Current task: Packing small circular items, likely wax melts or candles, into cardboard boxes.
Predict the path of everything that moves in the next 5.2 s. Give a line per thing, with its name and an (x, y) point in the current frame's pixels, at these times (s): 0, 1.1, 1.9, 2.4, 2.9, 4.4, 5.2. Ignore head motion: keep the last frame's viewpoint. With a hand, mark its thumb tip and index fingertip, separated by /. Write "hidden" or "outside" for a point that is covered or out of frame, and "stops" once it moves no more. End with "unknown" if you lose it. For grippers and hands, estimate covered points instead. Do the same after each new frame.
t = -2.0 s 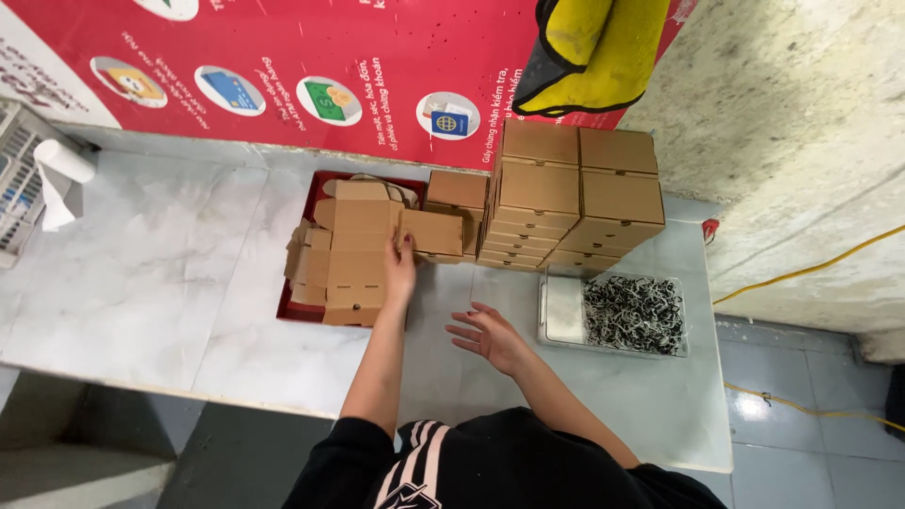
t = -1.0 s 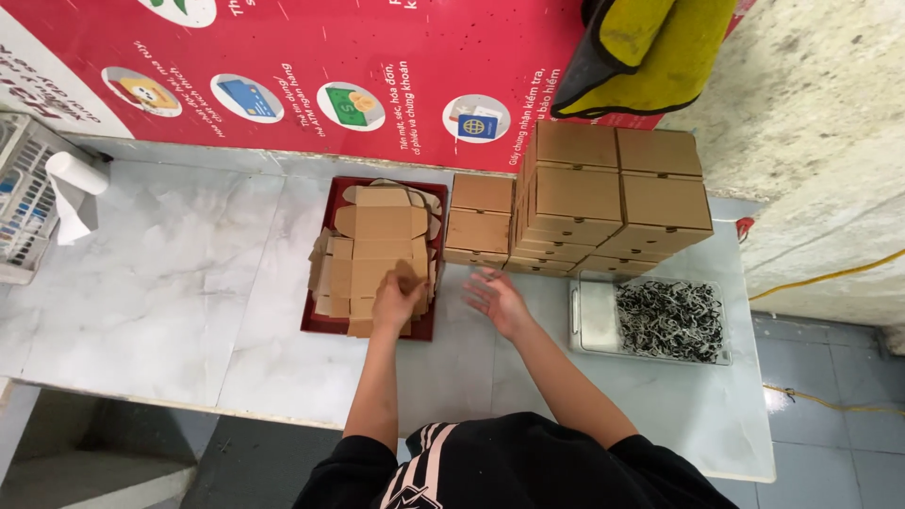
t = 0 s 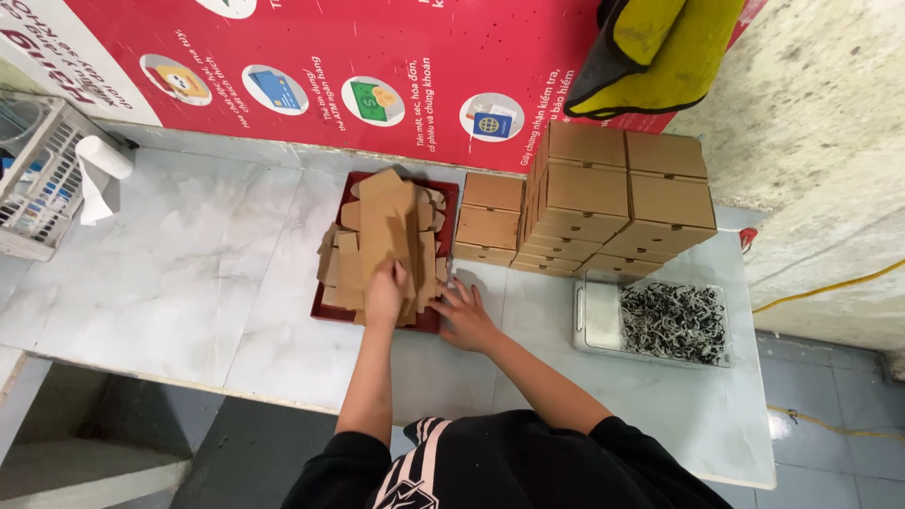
foldable cardboard box with flap lid: (387, 243) (517, 240) (527, 282) (541, 288) (527, 262) (539, 297) (563, 296)
left hand: (399, 265)/(397, 266) (508, 329)/(454, 251) (494, 340)/(467, 253) (524, 400)/(477, 252) (493, 304)/(472, 255) (498, 289)/(504, 291) (527, 285)/(500, 267)
right hand: (442, 332)/(430, 301) (560, 293)/(565, 263) (557, 312)/(560, 234) (562, 287)/(563, 228) (608, 279)/(552, 233) (577, 307)/(582, 293) (657, 328)/(677, 289)

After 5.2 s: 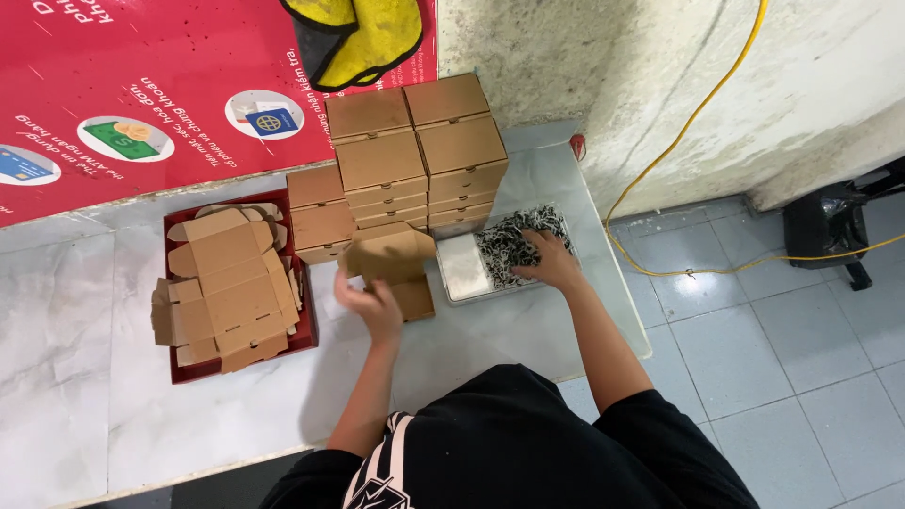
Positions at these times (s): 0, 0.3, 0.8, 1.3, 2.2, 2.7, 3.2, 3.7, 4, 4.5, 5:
tuft of shredded paper: hidden hidden (533, 241) (505, 244) (430, 251) (389, 297) (410, 303) (397, 309) stops
tuft of shredded paper: hidden hidden hidden hidden hidden hidden hidden (522, 242) (508, 240) (461, 232) (392, 284)
left hand: (375, 277)/(343, 270) (477, 274)/(482, 263) (518, 281)/(514, 267) (505, 252)/(503, 238) (433, 255)/(438, 246) (383, 302)/(384, 293) (411, 309)/(412, 295) (466, 281)/(464, 265) (509, 257)/(502, 233) (462, 240)/(464, 233) (385, 291)/(385, 278)
right hand: (514, 272)/(522, 230) (529, 259)/(534, 246) (539, 243)/(539, 240) (516, 243)/(518, 229) (505, 261)/(507, 254) (524, 265)/(520, 251) (504, 269)/(504, 262) (524, 244)/(523, 237) (515, 239)/(515, 229) (503, 261)/(505, 254) (517, 253)/(519, 243)

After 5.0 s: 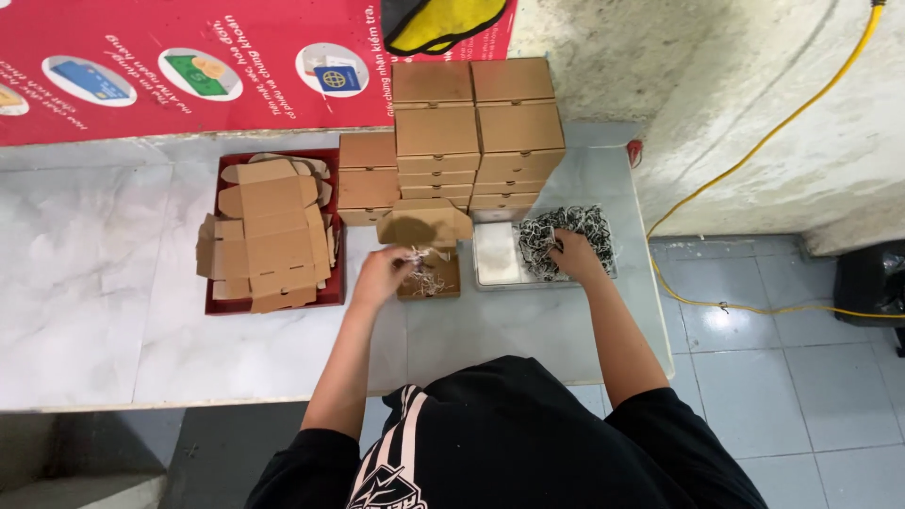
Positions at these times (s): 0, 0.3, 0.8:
left hand: (414, 266)/(415, 254) (422, 285)/(422, 265) (449, 295)/(440, 277)

